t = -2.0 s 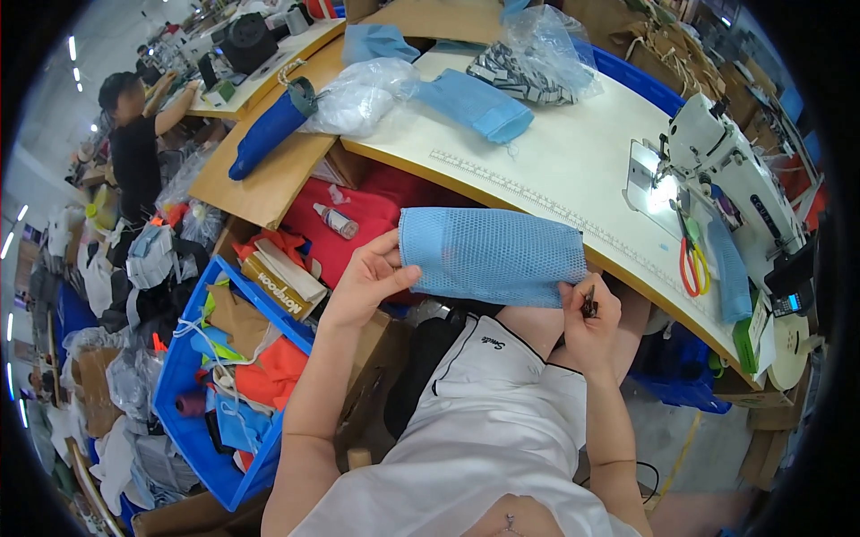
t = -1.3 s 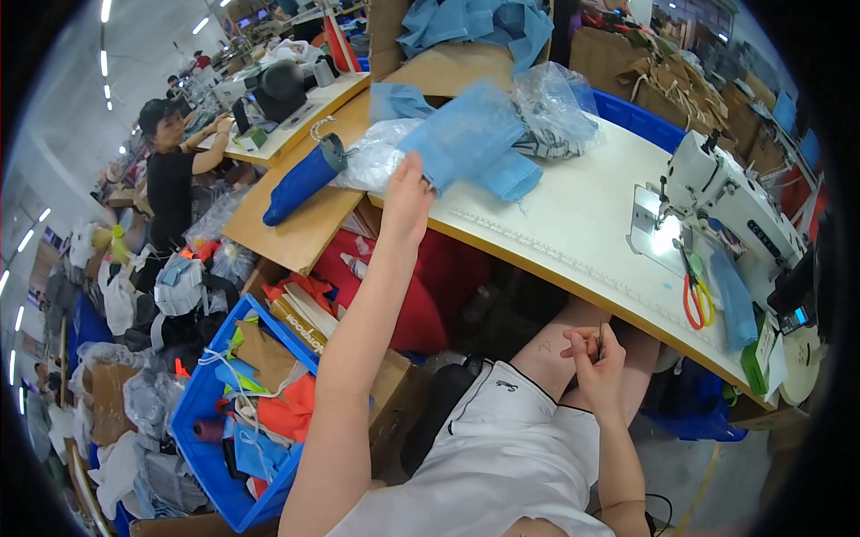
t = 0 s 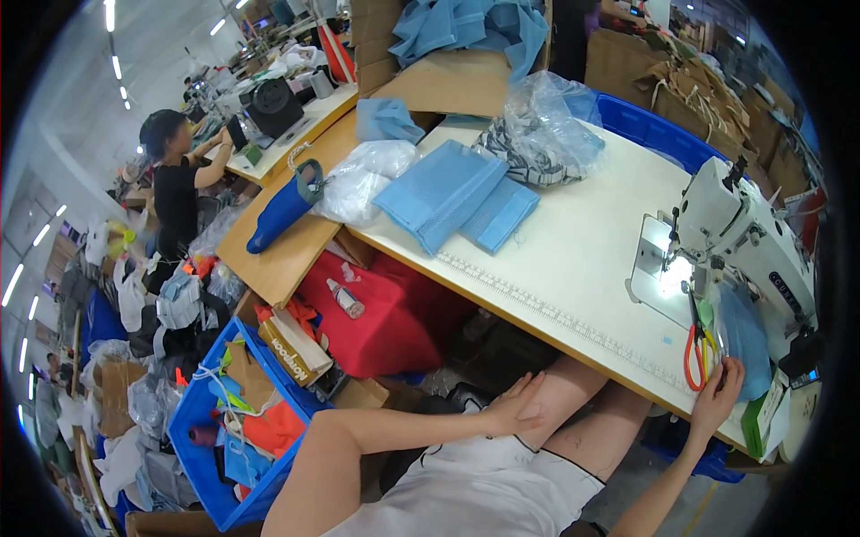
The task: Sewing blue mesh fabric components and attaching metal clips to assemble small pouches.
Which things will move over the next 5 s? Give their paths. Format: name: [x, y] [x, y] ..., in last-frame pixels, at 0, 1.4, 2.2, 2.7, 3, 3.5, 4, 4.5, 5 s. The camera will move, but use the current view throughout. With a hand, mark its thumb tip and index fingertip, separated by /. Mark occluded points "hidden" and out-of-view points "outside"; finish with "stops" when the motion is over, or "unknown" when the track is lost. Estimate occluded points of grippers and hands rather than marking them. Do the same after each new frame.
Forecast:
light blue fabric strip: hidden [479, 54] [516, 207] stops
blue mesh sleeve with center seam: [387, 121] [387, 121] [385, 113] [376, 114] [408, 83] [520, 197] [572, 242] [573, 239] [610, 315]
left hand: [541, 419]/[543, 377] [434, 63]/[441, 58] [407, 127]/[380, 119] [369, 110]/[366, 114] [356, 108]/[349, 100] [466, 171]/[467, 161] [586, 294]/[595, 280] [596, 291]/[597, 282] [592, 334]/[594, 319]
right hand: [723, 370]/[728, 362] [722, 381]/[727, 375] [722, 379]/[727, 371] [656, 277]/[654, 252] [584, 138]/[573, 127] [526, 163]/[529, 152] [526, 149]/[529, 146] [565, 134]/[563, 143] [672, 259]/[663, 258]

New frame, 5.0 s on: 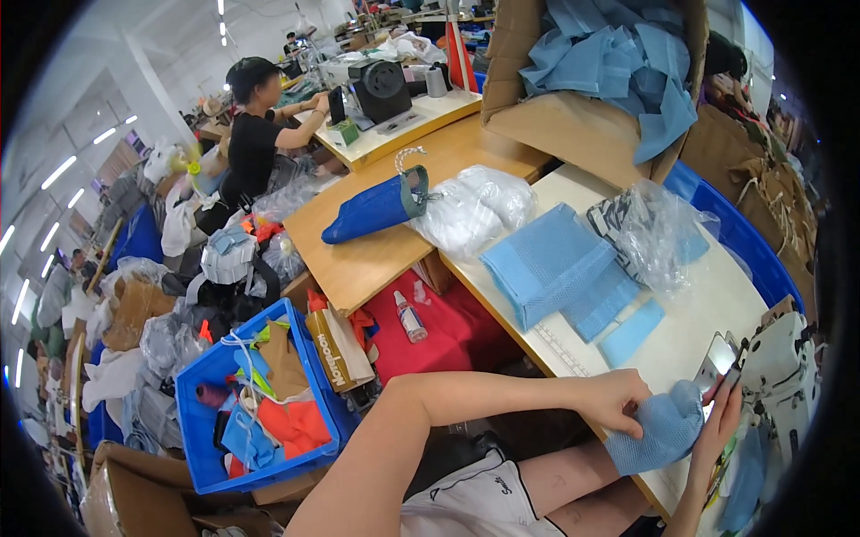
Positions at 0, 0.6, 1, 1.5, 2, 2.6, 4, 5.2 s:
blue mesh sleeve with center seam: [658, 427] [675, 385] [674, 330] [693, 398] [691, 398] [678, 378] [683, 371] [683, 371]
short navy and white webbing strap: [734, 375] [694, 460] [699, 469] [697, 485] [696, 468] [693, 444] [687, 469] [702, 475]
left hand: [635, 437]/[641, 423] [656, 370]/[659, 360] [650, 331]/[645, 329] [655, 445]/[652, 433] [643, 481]/[691, 450] [661, 434]/[683, 397] [678, 468]/[686, 464] [704, 450]/[701, 448]
right hand: [725, 388]/[717, 381] [698, 469]/[703, 456] [702, 479]/[704, 468] [699, 498]/[705, 486] [684, 454]/[689, 440] [692, 450]/[691, 443] [688, 471]/[686, 472] [758, 428]/[769, 413]

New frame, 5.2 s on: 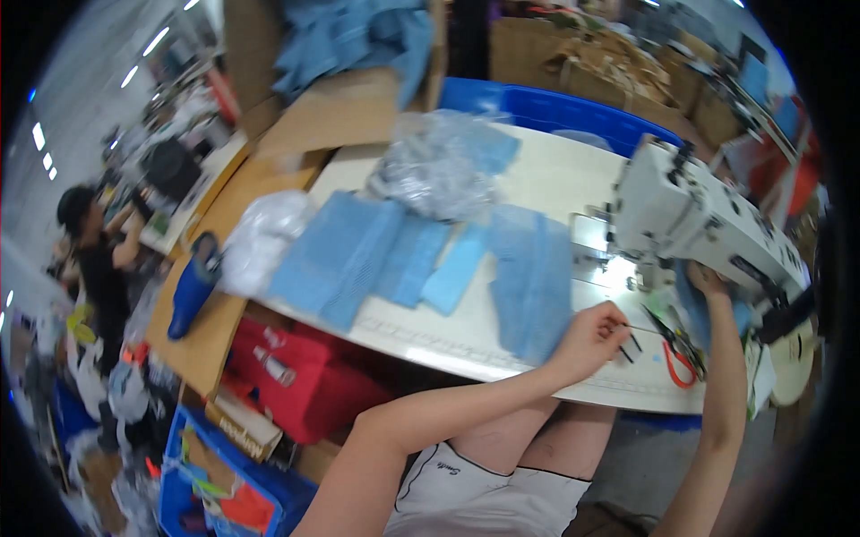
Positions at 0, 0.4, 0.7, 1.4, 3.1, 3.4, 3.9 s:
short navy and white webbing strap: [628, 344] [608, 333] [593, 312] [594, 313] [612, 327] [609, 333] [608, 347]
metal snap clip: hidden hidden [676, 281] [632, 308] [602, 319] [594, 328] hidden
left hand: [610, 323]/[606, 322] [609, 323]/[604, 319] [595, 316]/[593, 300] [593, 314]/[591, 304] [606, 334]/[607, 311] [610, 344]/[607, 323] [608, 362]/[607, 341]
right hand: [667, 252]/[669, 233] [666, 255]/[667, 246] [672, 279]/[674, 271] [633, 314]/[629, 305] [615, 332]/[614, 331] [612, 338]/[610, 333] [617, 354]/[616, 355]

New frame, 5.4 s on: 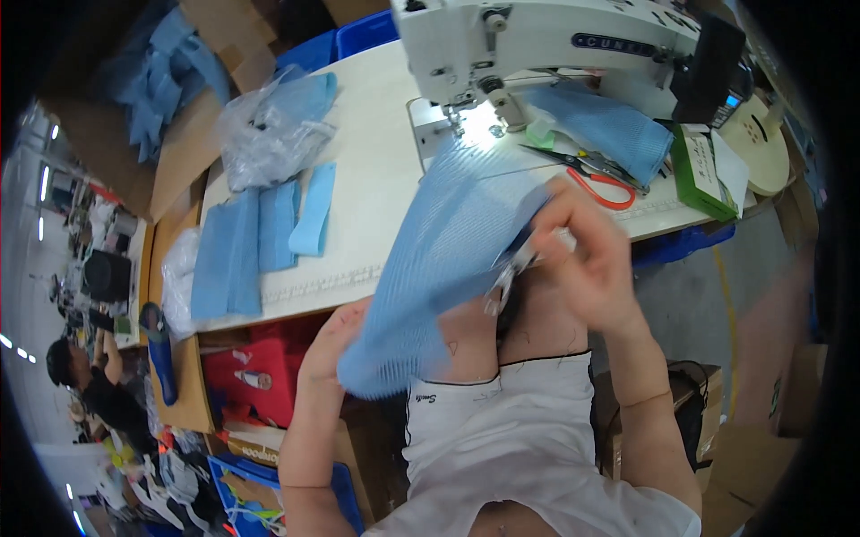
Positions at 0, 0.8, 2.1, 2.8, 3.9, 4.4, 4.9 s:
blue mesh sleeve with center seam: [437, 255] [460, 249] [415, 228] [420, 234] [370, 236] [447, 255] [394, 238]
short navy and white webbing strap: [521, 250] [557, 232] [448, 281] [467, 285] [455, 314] [513, 237] [621, 235]
metal snap clip: [500, 290] [536, 268] hidden hidden [451, 335] [492, 266] [586, 207]
left hand: [367, 306]/[384, 289] [390, 292]/[382, 272] [428, 244]/[420, 208] [418, 211]/[400, 199] [324, 176]/[329, 171] [357, 234]/[325, 180] [362, 250]/[362, 224]
right hand: [531, 250]/[543, 248] [570, 217]/[567, 220] [456, 287]/[467, 279] [478, 297]/[486, 284] [469, 314]/[481, 304] [526, 232]/[517, 240] [645, 220]/[606, 206]

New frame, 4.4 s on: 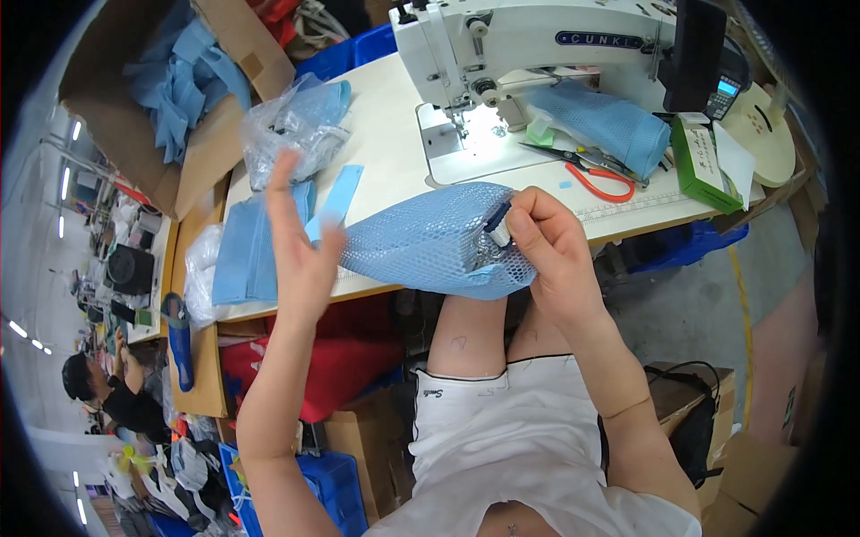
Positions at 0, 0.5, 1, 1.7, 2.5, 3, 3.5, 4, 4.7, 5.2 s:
blue mesh sleeve with center seam: [437, 242] [395, 230] [394, 241] [403, 264] [419, 230] [417, 228] [410, 231] stops
short navy and white webbing strap: [499, 224] [597, 215] [486, 260] [486, 273] [469, 255] [471, 253] stops
metal snap clip: [480, 251] [561, 190] [472, 270] [494, 291] [480, 278] [474, 268] stops
left hand: [359, 225]/[331, 178] [364, 240]/[366, 218] [355, 246]/[367, 235] [371, 239]/[373, 237] [435, 229]/[453, 197] [434, 228]/[439, 211] [442, 211]/[446, 199] [446, 214]/[442, 199] [442, 208]/[442, 199] [436, 206]/[438, 200]
right hand: [510, 219]/[503, 227] [620, 199]/[581, 188] [504, 255]/[512, 248] [503, 273]/[513, 257] [484, 262]/[487, 254] [486, 262]/[494, 248] stops

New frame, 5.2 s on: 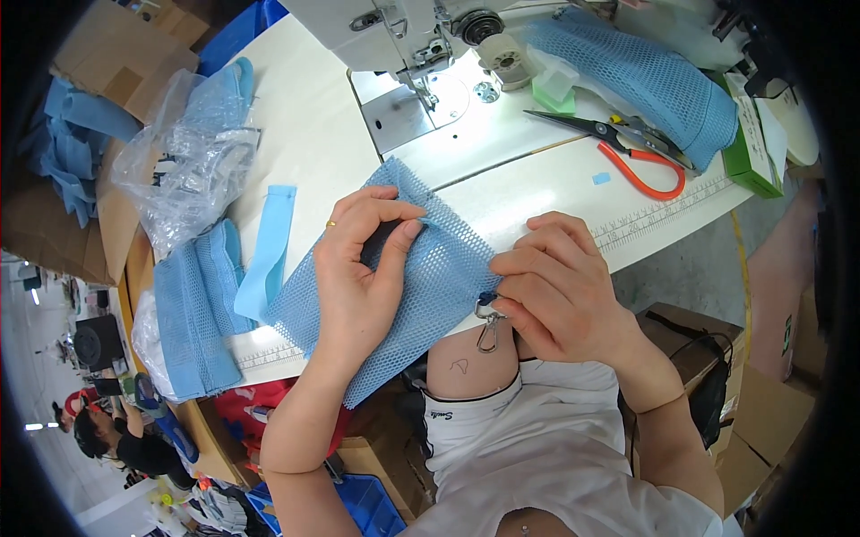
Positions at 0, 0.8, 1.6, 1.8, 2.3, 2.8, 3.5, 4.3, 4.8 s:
blue mesh sleeve with center seam: [383, 283] [382, 283] [379, 275] [383, 258] [408, 355] [421, 374] [417, 368] [433, 372] [446, 269]
short navy and white webbing strap: [486, 301] [485, 299] [517, 291] [575, 296] [534, 355] [510, 315] [508, 330] [513, 338] [504, 143]
metal snap clip: [486, 332] [485, 331] [495, 314] [547, 281] [500, 371] [484, 354] [486, 365] [490, 371] [472, 184]
left hand: [412, 228]/[412, 216] [426, 239]/[425, 219] [373, 198]/[355, 168] [304, 200]/[316, 182] [330, 333]/[312, 310] [326, 361]/[316, 313] [318, 337]/[312, 309] [320, 322]/[326, 300] [422, 343]/[426, 315]
right hand: [505, 306]/[514, 293] [506, 302]/[516, 289] [530, 290]/[534, 278] [597, 284]/[577, 282] [560, 345]/[543, 340] [531, 308]/[524, 310] [528, 321]/[522, 324] [544, 330]/[532, 324] [524, 124]/[508, 138]

